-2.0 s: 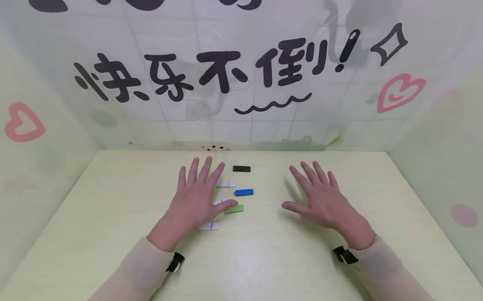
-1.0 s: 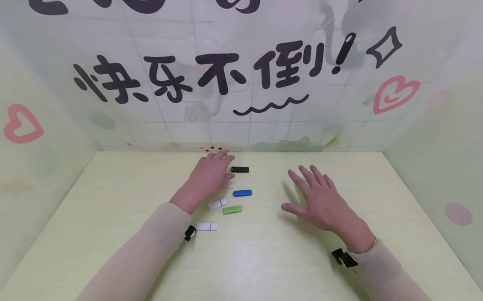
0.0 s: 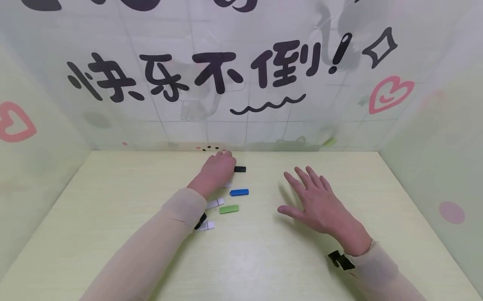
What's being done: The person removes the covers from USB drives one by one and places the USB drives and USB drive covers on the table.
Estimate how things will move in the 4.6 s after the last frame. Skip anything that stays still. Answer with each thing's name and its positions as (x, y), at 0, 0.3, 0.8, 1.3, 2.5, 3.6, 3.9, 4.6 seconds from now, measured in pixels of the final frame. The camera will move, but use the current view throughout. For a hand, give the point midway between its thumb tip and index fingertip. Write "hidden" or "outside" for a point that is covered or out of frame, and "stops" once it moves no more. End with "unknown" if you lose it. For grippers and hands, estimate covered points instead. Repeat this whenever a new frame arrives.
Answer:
black USB drive: (237, 169) (237, 170) (235, 169) (232, 174) (246, 198) (247, 201) stops
black USB cap: (244, 169) (243, 170) (242, 169) (241, 174) (254, 198) stops
left hand: (224, 168) (224, 167) (222, 167) (221, 176) (231, 200) (238, 203) stops

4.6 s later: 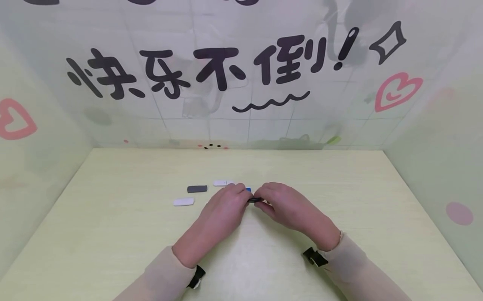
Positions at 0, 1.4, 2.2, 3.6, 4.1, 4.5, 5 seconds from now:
black USB drive: (251, 201) (251, 202) (252, 202) (249, 200) (248, 197) (248, 189) (251, 176)
black USB cap: (259, 200) (258, 202) (258, 202) (260, 199) (264, 197) (268, 196) (276, 198)
left hand: (243, 201) (242, 203) (241, 203) (240, 202) (239, 199) (237, 191) (239, 176)
right hand: (248, 204) (248, 205) (249, 205) (251, 202) (254, 201) (259, 201) (268, 202)

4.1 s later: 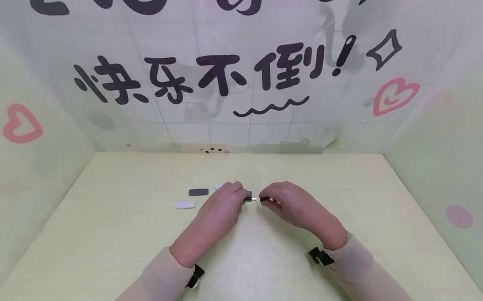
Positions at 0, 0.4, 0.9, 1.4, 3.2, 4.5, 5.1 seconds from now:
black USB drive: (248, 199) (248, 192) (252, 178) (259, 171) (274, 178) stops
black USB cap: (264, 199) (268, 198) (276, 200) (281, 202) (284, 186) (281, 183) (280, 183)
left hand: (239, 201) (238, 193) (240, 179) (249, 172) (259, 178) (231, 197) (225, 200)
right hand: (254, 203) (259, 203) (269, 204) (274, 205) (277, 186) (274, 181) (274, 181)

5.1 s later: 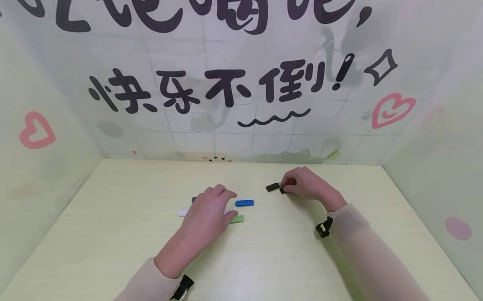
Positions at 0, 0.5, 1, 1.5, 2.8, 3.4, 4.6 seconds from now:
white USB drive: (227, 195) (227, 195) (227, 195) (227, 195) (233, 190) (241, 195) (251, 207)
white USB cap: (233, 195) (233, 195) (233, 195) (233, 195) (237, 191) (246, 195) (256, 207)
left hand: (229, 206) (224, 202) (220, 193) (221, 189) (223, 192) (230, 198) (241, 207)
right hand: (276, 189) (277, 187) (275, 189) (274, 200) (270, 206) (259, 200) (248, 209)

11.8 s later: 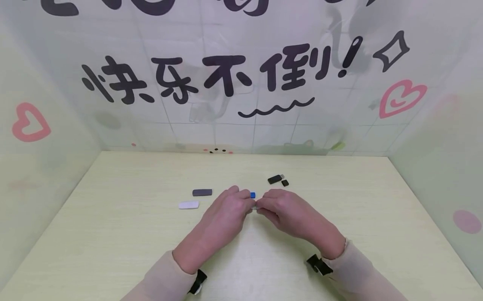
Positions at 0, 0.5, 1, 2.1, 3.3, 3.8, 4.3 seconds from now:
white USB drive: (253, 208) (253, 207) (253, 205) (250, 198) (274, 188) (283, 189) (290, 190)
white USB cap: (256, 208) (257, 207) (261, 206) (270, 200) (293, 205) (297, 206) (299, 207)
left hand: (245, 208) (245, 208) (243, 208) (238, 200) (263, 188) unknown
right hand: (251, 211) (251, 209) (252, 208) (264, 202) (287, 207) (292, 208) (294, 209)

